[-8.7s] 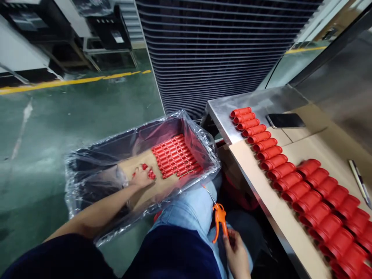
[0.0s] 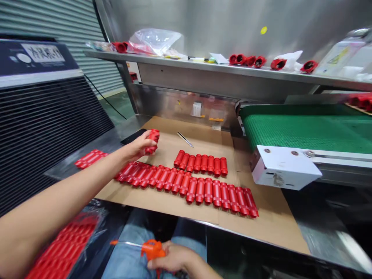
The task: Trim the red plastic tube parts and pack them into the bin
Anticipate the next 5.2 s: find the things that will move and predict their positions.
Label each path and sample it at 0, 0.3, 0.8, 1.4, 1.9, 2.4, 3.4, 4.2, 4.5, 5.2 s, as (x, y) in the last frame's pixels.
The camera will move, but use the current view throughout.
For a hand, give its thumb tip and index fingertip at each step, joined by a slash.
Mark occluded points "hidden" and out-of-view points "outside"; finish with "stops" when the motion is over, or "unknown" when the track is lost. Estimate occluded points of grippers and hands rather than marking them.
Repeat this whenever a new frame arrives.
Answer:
bunch of red plastic tube parts: (152, 142) (83, 220) outside outside outside outside outside outside outside outside
orange air blow gun: (153, 250) (166, 262) (86, 278) outside outside outside outside (101, 270) (139, 254) (157, 253)
left hand: (158, 143)/(160, 136) (41, 235)/(97, 191) outside/(26, 247) outside outside outside outside unknown
right hand: (148, 269)/(157, 269) (156, 270)/(157, 278) outside outside outside outside outside outside (124, 271)/(143, 270) (151, 250)/(162, 263)

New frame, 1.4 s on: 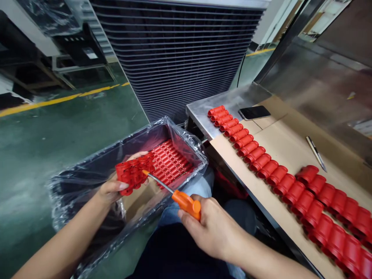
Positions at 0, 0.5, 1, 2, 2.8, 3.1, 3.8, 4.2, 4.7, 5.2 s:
bunch of red plastic tube parts: (135, 172) (123, 175) (120, 173) (124, 173) (120, 176) (141, 179) (174, 181) (177, 181) (174, 181) (173, 178)
orange air blow gun: (186, 204) (184, 187) (182, 190) (171, 208) (206, 206) (217, 212) (217, 216) stops
left hand: (122, 187)/(143, 156) (103, 190)/(135, 158) (96, 189)/(131, 156) (105, 186)/(133, 155) (88, 187)/(132, 154) (109, 187)/(154, 159) (148, 181)/(188, 158) (152, 183)/(192, 160) (153, 182)/(190, 160) (151, 179)/(188, 158)
right hand: (182, 211)/(194, 223) (178, 195)/(189, 206) (177, 198)/(188, 208) (167, 218)/(180, 226) (197, 210)/(202, 223) (208, 215)/(212, 222) (216, 212)/(216, 225) stops

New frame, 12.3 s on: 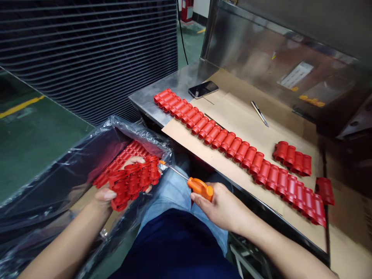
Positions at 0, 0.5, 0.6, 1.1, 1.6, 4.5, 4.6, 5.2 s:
bunch of red plastic tube parts: hidden hidden hidden (133, 177) (135, 175) (183, 192) (185, 193) (186, 200)
orange air blow gun: (200, 188) (197, 201) (196, 203) (191, 209) (185, 220) (208, 220) hidden hidden
cream-handled trimming knife: hidden hidden hidden hidden hidden hidden (256, 270) (245, 269)
right hand: (192, 195)/(202, 206) (191, 206)/(204, 215) (189, 209)/(202, 217) (184, 216)/(198, 224) (178, 227)/(192, 232) unknown

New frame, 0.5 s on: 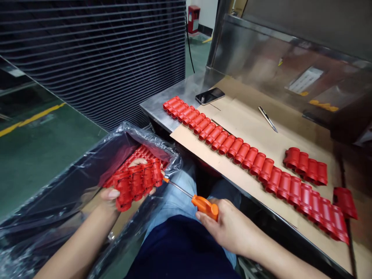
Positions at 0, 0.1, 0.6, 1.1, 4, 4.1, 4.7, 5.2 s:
bunch of red plastic tube parts: hidden hidden (142, 180) (143, 178) (191, 197) (192, 198) (193, 205) (193, 208)
orange air blow gun: (205, 207) (203, 209) (198, 215) (192, 227) (216, 228) hidden hidden hidden
right hand: (198, 212)/(212, 222) (197, 215)/(210, 224) (191, 222)/(206, 231) (185, 234)/(199, 240) unknown

